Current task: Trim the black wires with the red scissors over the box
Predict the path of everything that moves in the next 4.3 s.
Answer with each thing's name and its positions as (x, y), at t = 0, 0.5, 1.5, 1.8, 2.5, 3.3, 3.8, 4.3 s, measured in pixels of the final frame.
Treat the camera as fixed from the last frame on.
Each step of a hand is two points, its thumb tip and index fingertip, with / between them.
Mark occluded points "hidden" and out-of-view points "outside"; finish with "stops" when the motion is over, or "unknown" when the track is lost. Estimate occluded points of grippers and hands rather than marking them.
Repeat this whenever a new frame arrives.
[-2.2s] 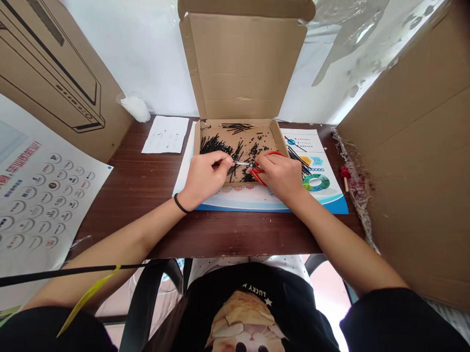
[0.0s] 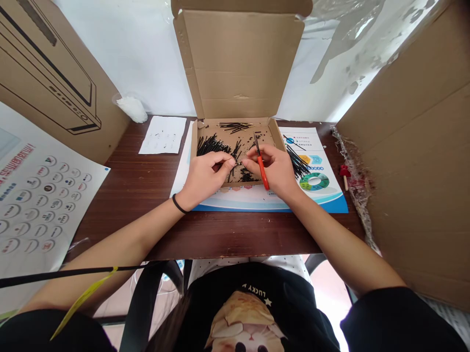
red-handled scissors: (261, 162) (257, 167) (272, 156) (261, 161) (262, 162) (257, 162) (269, 154) (261, 160)
left hand: (234, 162)/(235, 168) (239, 167)/(237, 174) (234, 161)/(236, 165) (235, 159)/(234, 160) (238, 169)/(239, 174) (235, 168)/(235, 180) (234, 166)/(234, 174) (241, 168)/(241, 174)
right hand: (242, 164)/(246, 158) (239, 176)/(244, 170) (260, 160)/(262, 153) (241, 169)/(250, 159) (239, 166)/(249, 158) (241, 165)/(248, 161) (254, 150)/(262, 148) (238, 163)/(249, 159)

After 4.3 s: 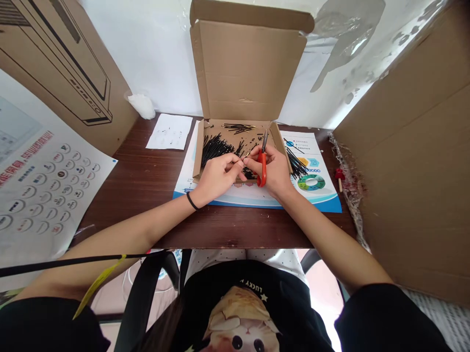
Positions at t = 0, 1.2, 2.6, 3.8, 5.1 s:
red-handled scissors: (263, 158) (269, 149) (267, 156) (254, 166) (264, 159)
short black wire: (243, 159) (251, 170) (245, 161) stops
right hand: (242, 160)/(252, 157) (264, 150)/(267, 144) (245, 158)/(255, 151) (249, 165)/(247, 162) (245, 157)/(258, 149)

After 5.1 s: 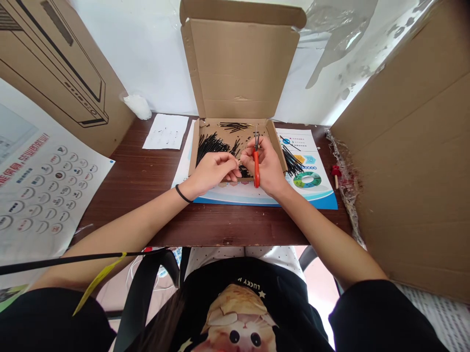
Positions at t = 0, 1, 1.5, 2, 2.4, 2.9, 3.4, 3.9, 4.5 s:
short black wire: (239, 162) (234, 158) (234, 157) (234, 158) (233, 157) (230, 156) (227, 154) (239, 122) hidden
left hand: (237, 166)/(237, 171) (232, 157)/(234, 160) (230, 156)/(233, 161) (233, 155)/(235, 160) (233, 156)/(234, 159) (234, 161)/(236, 166) (227, 150)/(230, 156) (235, 126)/(235, 126) (231, 151)/(226, 149)
right hand: (237, 155)/(251, 148) (250, 160)/(251, 153) (255, 157)/(252, 154) (252, 160)/(256, 159) (247, 162)/(257, 163) (250, 155)/(262, 162) (257, 166)/(256, 157) (256, 167)/(256, 163) (257, 159)/(254, 155)

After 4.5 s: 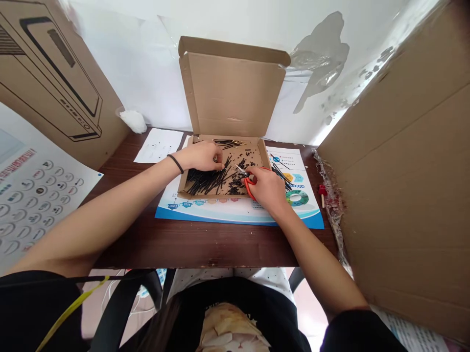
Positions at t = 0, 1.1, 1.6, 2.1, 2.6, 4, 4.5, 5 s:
red-handled scissors: (248, 179) (252, 176) (252, 177) (241, 185) (245, 184) (252, 177) (244, 179) (239, 185)
short black wire: hidden (226, 181) (235, 186) (228, 192) (225, 188) (214, 178) (218, 175) (210, 176)
left hand: (224, 168)/(220, 166) (225, 180)/(220, 183) (236, 203)/(235, 198) (231, 178)/(225, 190) (222, 173)/(223, 178) (218, 167)/(216, 169) (222, 169)/(220, 171) (227, 174)/(225, 175)
right hand: (248, 178)/(246, 173) (236, 168)/(242, 172) (235, 169)/(243, 166) (222, 181)/(231, 177) (228, 179)/(231, 182) (242, 175)/(246, 163) (234, 180)/(235, 172) (230, 187)/(234, 180)

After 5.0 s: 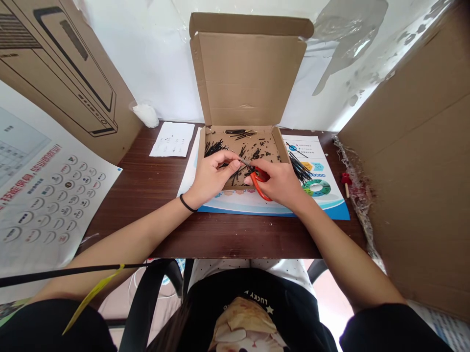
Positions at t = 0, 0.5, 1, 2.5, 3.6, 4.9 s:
red-handled scissors: (256, 174) (256, 174) (257, 174) (256, 174) (257, 175) (266, 166)
short black wire: (227, 164) (228, 164) (228, 166) (234, 164) (238, 166) (241, 174)
left hand: (245, 162)/(241, 163) (246, 162)/(242, 164) (247, 163)/(242, 165) (244, 160)/(244, 166) (243, 160)/(244, 171) (240, 154)/(236, 160)

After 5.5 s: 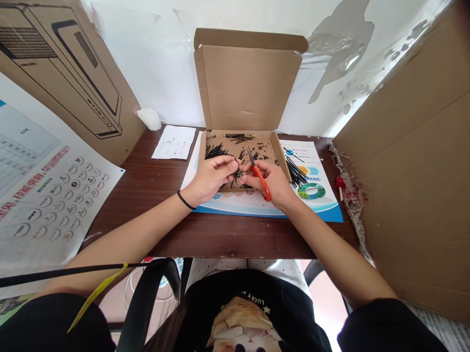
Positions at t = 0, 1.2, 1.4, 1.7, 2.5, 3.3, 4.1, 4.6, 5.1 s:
red-handled scissors: (256, 171) (300, 155) (294, 164) (288, 160) (258, 176) stops
short black wire: (239, 170) (298, 164) hidden hidden hidden hidden hidden hidden hidden
left hand: (243, 164)/(238, 167) (234, 158)/(239, 159) (233, 169)/(238, 171) (231, 178)/(229, 179) (239, 158)/(233, 163) (239, 158)/(237, 159) (239, 159)/(238, 161) stops
right hand: (238, 180)/(243, 172) (297, 156)/(294, 149) (299, 165)/(296, 159) (290, 159)/(291, 155) (249, 176)/(250, 173) (238, 182)/(244, 179) (236, 189)/(243, 180) (236, 187)/(244, 180) (243, 175)/(248, 173)

